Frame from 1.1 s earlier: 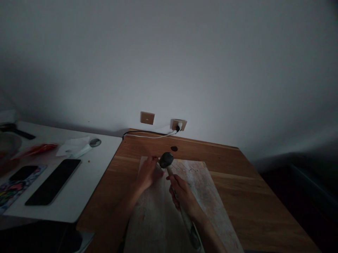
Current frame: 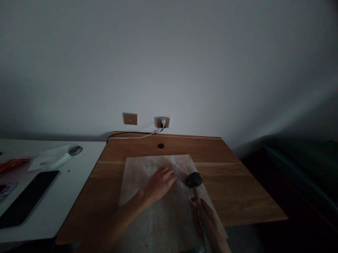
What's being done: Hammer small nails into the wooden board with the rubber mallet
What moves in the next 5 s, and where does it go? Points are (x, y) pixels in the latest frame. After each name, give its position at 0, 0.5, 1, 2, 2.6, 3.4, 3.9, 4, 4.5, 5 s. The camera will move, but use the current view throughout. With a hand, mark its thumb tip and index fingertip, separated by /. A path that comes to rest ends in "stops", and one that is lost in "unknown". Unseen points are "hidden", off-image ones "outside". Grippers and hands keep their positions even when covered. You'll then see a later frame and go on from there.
rubber mallet with black head and pale handle: (198, 204) (198, 204) (197, 203) (193, 202) (151, 180) (150, 181) (151, 181) (150, 181) (194, 198) (196, 208)
left hand: (169, 181)/(176, 182) (160, 174)/(166, 175) (140, 166)/(142, 167) (140, 167)/(140, 167) (139, 169)/(141, 168) (138, 170)/(141, 167) (138, 169)/(141, 168) (138, 169)/(141, 168) (141, 169)/(142, 166) (140, 168)/(141, 164)
right hand: (195, 199)/(190, 201) (196, 199)/(191, 201) (196, 198)/(190, 201) (190, 196)/(186, 199) (146, 174)/(146, 180) (145, 175)/(146, 184) (146, 175)/(146, 183) (145, 175)/(145, 183) (189, 196)/(186, 190) (193, 203)/(192, 197)

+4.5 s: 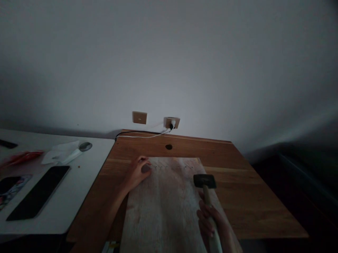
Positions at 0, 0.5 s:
rubber mallet with black head and pale handle: (209, 206) (210, 217)
right hand: (204, 204)/(198, 195) (207, 211)/(204, 203)

